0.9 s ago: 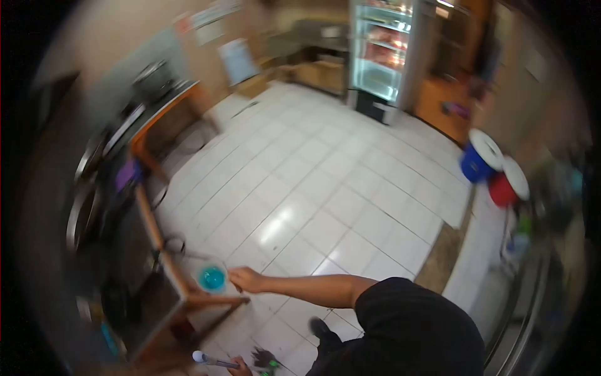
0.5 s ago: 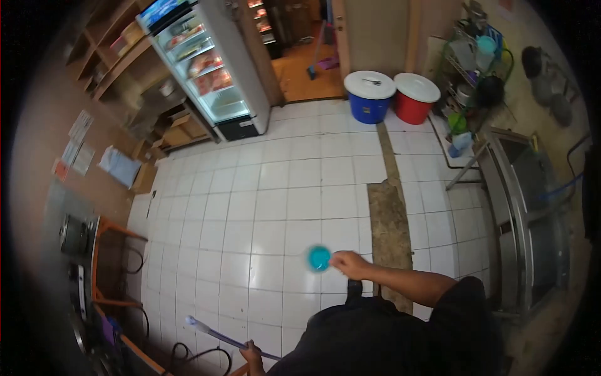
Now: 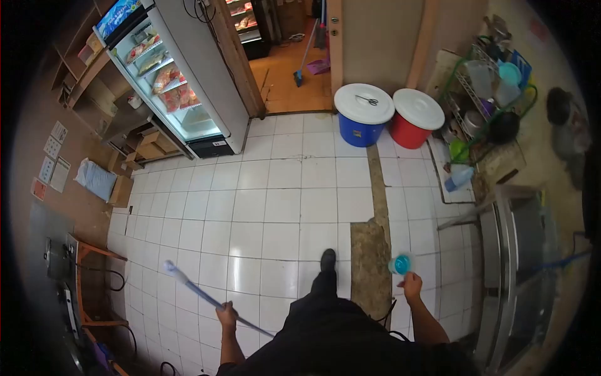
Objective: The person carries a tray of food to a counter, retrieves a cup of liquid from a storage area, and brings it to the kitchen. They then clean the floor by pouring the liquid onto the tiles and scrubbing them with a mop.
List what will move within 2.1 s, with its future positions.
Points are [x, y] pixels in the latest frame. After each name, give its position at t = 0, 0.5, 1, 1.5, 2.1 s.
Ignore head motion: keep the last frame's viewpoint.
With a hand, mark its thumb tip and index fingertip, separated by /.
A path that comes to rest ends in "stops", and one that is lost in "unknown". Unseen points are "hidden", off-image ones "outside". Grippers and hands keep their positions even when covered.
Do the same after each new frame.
clear plastic cup of blue liquid: [400, 265] [401, 188] [344, 69] [301, 35] [285, 23]
mop with blue handle and green head: [230, 313] [255, 145] [252, 64] [255, 21] [227, 19]
left hand: [230, 302]/[232, 308] [256, 136]/[256, 143] [250, 60]/[252, 63] [255, 19]/[257, 21] [223, 18]/[225, 18]
right hand: [409, 273]/[405, 280] [407, 191]/[403, 197] [350, 71]/[349, 74] [305, 35]/[306, 37] [289, 22]/[289, 23]

